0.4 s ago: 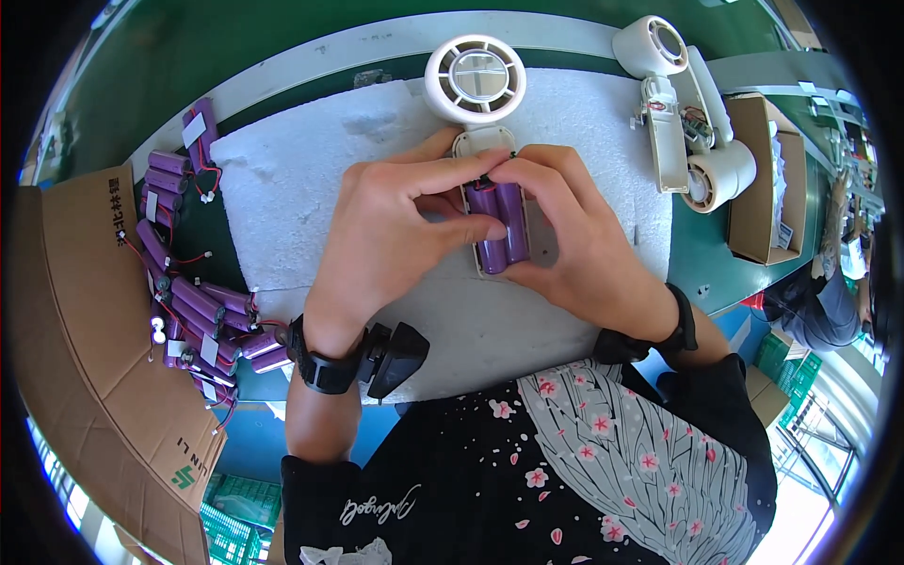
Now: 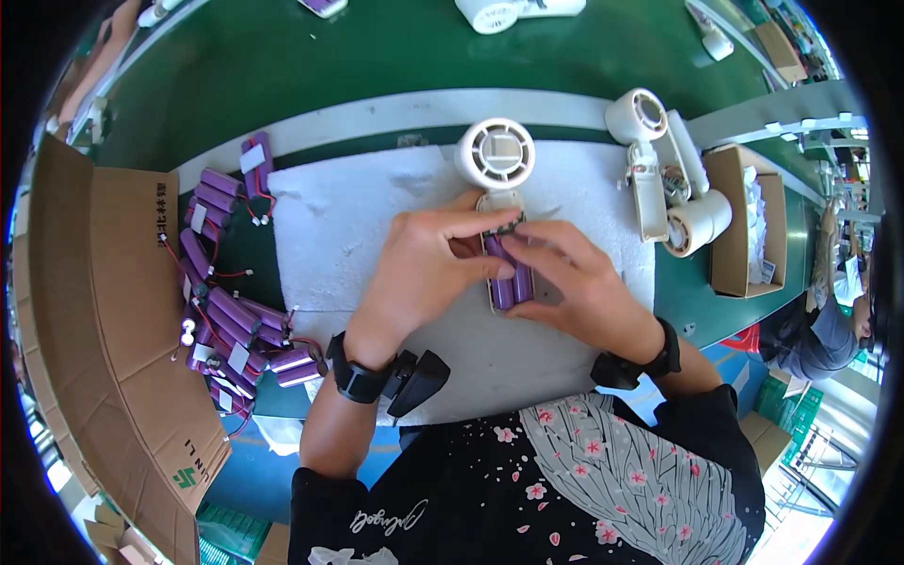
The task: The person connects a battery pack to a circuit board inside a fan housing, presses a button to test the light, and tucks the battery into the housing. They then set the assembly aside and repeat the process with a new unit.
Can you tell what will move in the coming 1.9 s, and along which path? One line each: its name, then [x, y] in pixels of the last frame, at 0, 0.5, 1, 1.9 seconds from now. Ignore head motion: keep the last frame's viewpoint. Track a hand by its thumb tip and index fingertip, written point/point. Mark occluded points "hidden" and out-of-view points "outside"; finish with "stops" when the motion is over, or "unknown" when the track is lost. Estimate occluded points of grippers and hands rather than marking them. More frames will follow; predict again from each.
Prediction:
white handheld fan with purple battery pack: [501, 212] [493, 198] outside outside
white fan housing with empty open handle: [517, 8] [517, 8] [568, 13] [474, 212]
left hand: [495, 267]/[509, 209] [501, 245]/[508, 185] [479, 183]/[473, 135] [497, 202]/[489, 175]
right hand: [520, 314]/[505, 248] [516, 286]/[500, 219] [607, 22]/[604, 12] [481, 305]/[471, 250]

